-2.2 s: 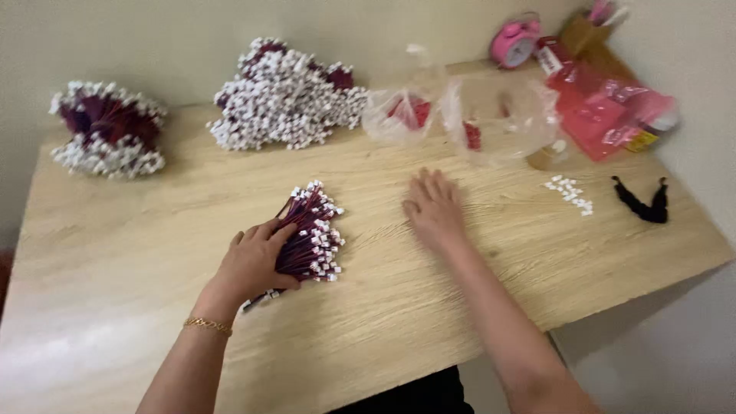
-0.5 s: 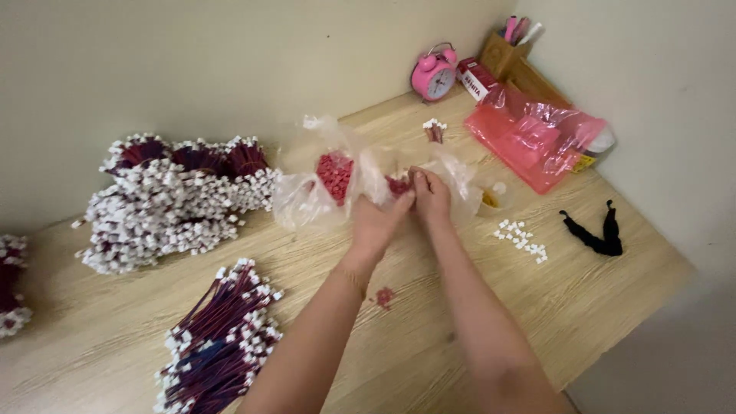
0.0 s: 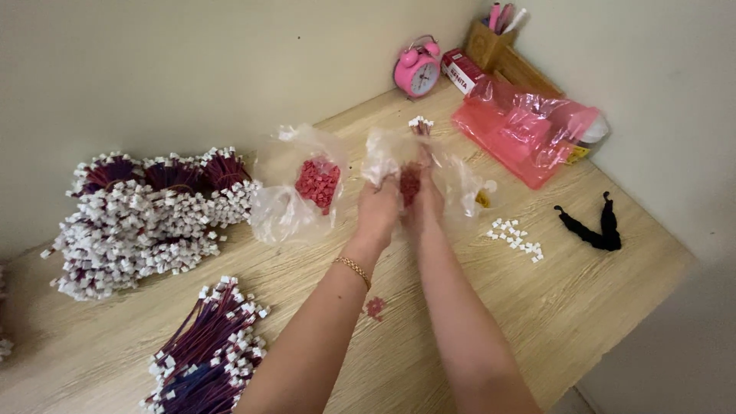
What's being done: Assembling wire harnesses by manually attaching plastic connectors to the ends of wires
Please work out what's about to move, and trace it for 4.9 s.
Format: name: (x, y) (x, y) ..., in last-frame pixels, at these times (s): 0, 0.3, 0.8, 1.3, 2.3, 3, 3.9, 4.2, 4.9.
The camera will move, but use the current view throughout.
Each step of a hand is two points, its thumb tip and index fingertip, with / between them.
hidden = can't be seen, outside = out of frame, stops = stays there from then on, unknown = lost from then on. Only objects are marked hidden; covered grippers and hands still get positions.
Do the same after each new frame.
handful of small red plastic pieces: (409, 184) (414, 182) (402, 251) (368, 323) (364, 333) stops
left hand: (395, 181)/(403, 189) (371, 190)/(366, 200) (310, 282)/(290, 248) outside outside outside outside outside outside
right hand: (426, 169)/(410, 167) (424, 163)/(420, 163) (408, 232)/(401, 226) (356, 291)/(348, 280) (386, 394)/(381, 381) (387, 370)/(393, 368) outside outside outside

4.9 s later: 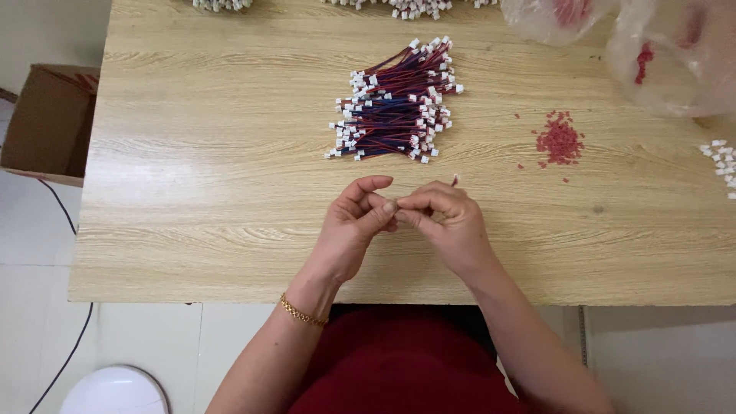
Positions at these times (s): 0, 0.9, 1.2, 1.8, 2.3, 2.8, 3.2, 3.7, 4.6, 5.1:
short wire with white connectors: (425, 201) (409, 226) stops
short wire with white connectors: hidden hidden hidden hidden (413, 169) (409, 205) (413, 209) (419, 212) (418, 220) (416, 208)
left hand: (392, 205)/(388, 182) (357, 138)/(350, 121) (346, 133)/(343, 113) (342, 123)/(346, 119) (378, 183)/(387, 172) (382, 201)/(387, 191) (391, 208)/(386, 191) (396, 214)/(395, 200) (394, 219)/(391, 202) (348, 148)/(347, 136)
right hand: (395, 214)/(398, 204) (428, 219)/(423, 205) (516, 191)/(513, 179) (517, 172)/(524, 171) (464, 198)/(464, 187) (400, 206)/(399, 200) (401, 212)/(396, 203) (401, 219)/(405, 213) (404, 228)/(400, 217) (424, 200)/(412, 190)

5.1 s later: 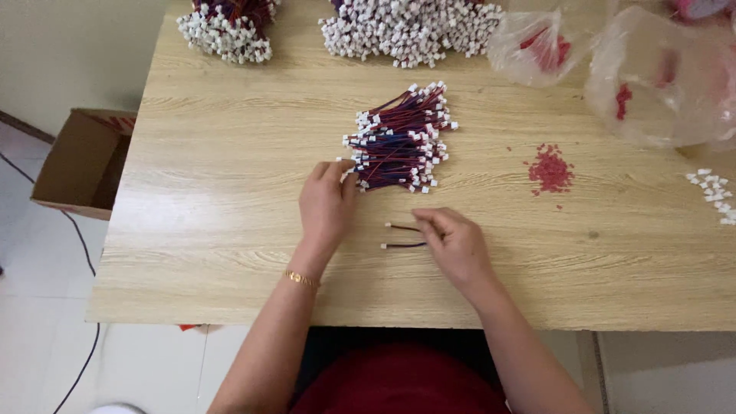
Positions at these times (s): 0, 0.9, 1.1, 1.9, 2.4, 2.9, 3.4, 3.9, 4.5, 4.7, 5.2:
short wire with white connectors: (416, 229) (426, 243) stops
short wire with white connectors: hidden (392, 169) (392, 164) (415, 223) (417, 236) (415, 236) (413, 227) (430, 249) stops
short wire with white connectors: hidden hidden hidden hidden hidden hidden hidden (384, 183) (409, 210) (402, 218) (418, 217)
left hand: (354, 175)/(353, 164) (365, 171)/(362, 167) (359, 172)/(358, 164) (391, 219)/(385, 201) (394, 232)/(388, 209) (393, 231)/(387, 206) (393, 227)/(392, 210) (365, 187)/(362, 180) (374, 217)/(371, 210) (372, 222)/(368, 212) (373, 231)/(376, 222)
right hand: (424, 221)/(412, 213) (510, 146)/(514, 152) (494, 154)/(494, 151) (402, 221)/(402, 217) (399, 238)/(399, 228) (399, 238)/(399, 229) (404, 232)/(396, 224) (467, 224)/(466, 210) (560, 209)/(566, 213) (561, 217)/(564, 215) (407, 240)/(404, 234)

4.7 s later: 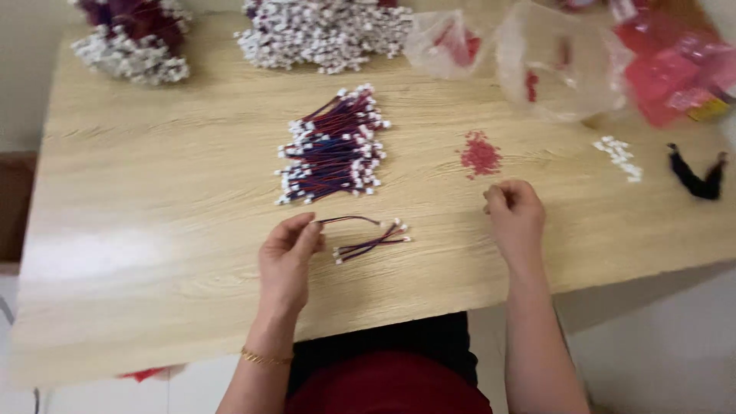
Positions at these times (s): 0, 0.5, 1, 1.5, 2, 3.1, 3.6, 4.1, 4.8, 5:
short wire with white connectors: (373, 245) (373, 245) (373, 245) (373, 245) (373, 245) (373, 245) (373, 245) (381, 265) (376, 267) (375, 268)
short wire with white connectors: (371, 243) (371, 243) (371, 243) (371, 243) (371, 243) (371, 243) (371, 243) (377, 240) (373, 257) (373, 261)
short wire with white connectors: (347, 217) (362, 214) (371, 224) (372, 235) (366, 237) (368, 237) (384, 232) (370, 235) (370, 247) (370, 248)
short wire with white connectors: hidden hidden hidden hidden hidden hidden (314, 181) (321, 188) (311, 205) (311, 205)
left hand: (315, 226)/(310, 216) (316, 234)/(319, 225) (330, 240)/(322, 227) (335, 245)/(327, 227) (327, 245)/(319, 228) (285, 185)/(282, 177) (280, 182)/(280, 175) (289, 189)/(291, 187) (355, 236)/(356, 218) (376, 294)/(371, 235)
right hand: (492, 193)/(494, 191) (350, 237)/(346, 232) (339, 243)/(337, 238) (339, 251)/(342, 239) (336, 251)/(332, 244) (389, 218)/(380, 208) (485, 184)/(482, 177) (395, 244)/(379, 239) (469, 181)/(473, 178) (472, 183)/(478, 181)

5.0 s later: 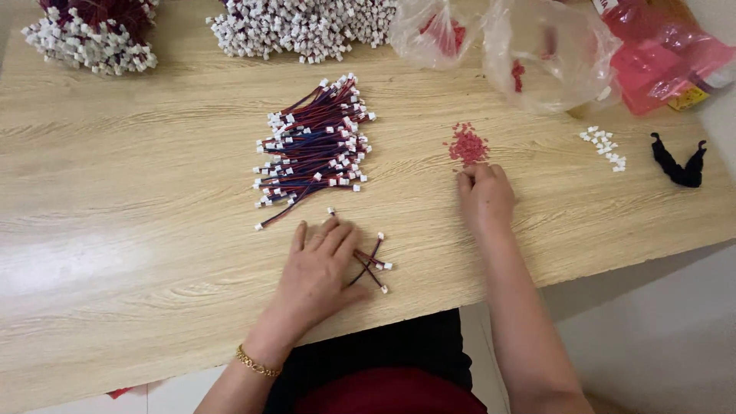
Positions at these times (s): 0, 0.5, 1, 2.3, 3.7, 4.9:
short wire with white connectors: (363, 270) (341, 243) (324, 264) stops
short wire with white connectors: (361, 255) (343, 251) (333, 260) stops
short wire with white connectors: (361, 263) (342, 252) (337, 260) stops
short wire with white connectors: (358, 250) (340, 239) (333, 250) stops
short wire with white connectors: (292, 206) (292, 206) (290, 207) (328, 219) (348, 231) (334, 245)
left hand: (365, 297)/(359, 235) (335, 255)/(331, 241) (268, 229)/(264, 218) (305, 224)/(300, 203) (312, 236)/(304, 220) (264, 235)/(248, 216)
right hand: (462, 178)/(468, 176) (462, 185)/(467, 179) (466, 191)/(469, 188) (310, 229)/(308, 222) (319, 240)/(319, 225) (312, 247)/(302, 246)

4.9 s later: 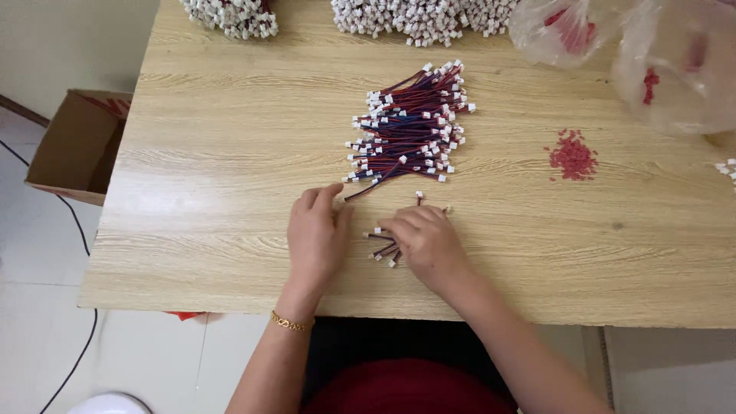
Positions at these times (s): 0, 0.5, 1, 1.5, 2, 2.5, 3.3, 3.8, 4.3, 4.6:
short wire with white connectors: (408, 231) (418, 248) stops
short wire with white connectors: (375, 185) (371, 183) (416, 192) (432, 190) (432, 191) (422, 212) (427, 222) (430, 223) (429, 226) (414, 215)
left hand: (350, 207)/(339, 186) (339, 199)/(340, 192) (378, 208)/(380, 195) (383, 203)/(388, 191) (387, 206)/(379, 186) (394, 214)/(386, 192) (401, 220)/(397, 198) (404, 223)/(400, 201) (405, 229)/(403, 207) (366, 188)/(367, 175)
right hand: (392, 228)/(382, 225) (524, 193)/(525, 183) (558, 178)/(562, 180) (418, 210)/(414, 201) (404, 208)/(402, 201) (399, 213)/(397, 209) (403, 225)/(404, 217) (406, 225)/(405, 216) (409, 233)/(403, 224) (404, 213)/(393, 204)

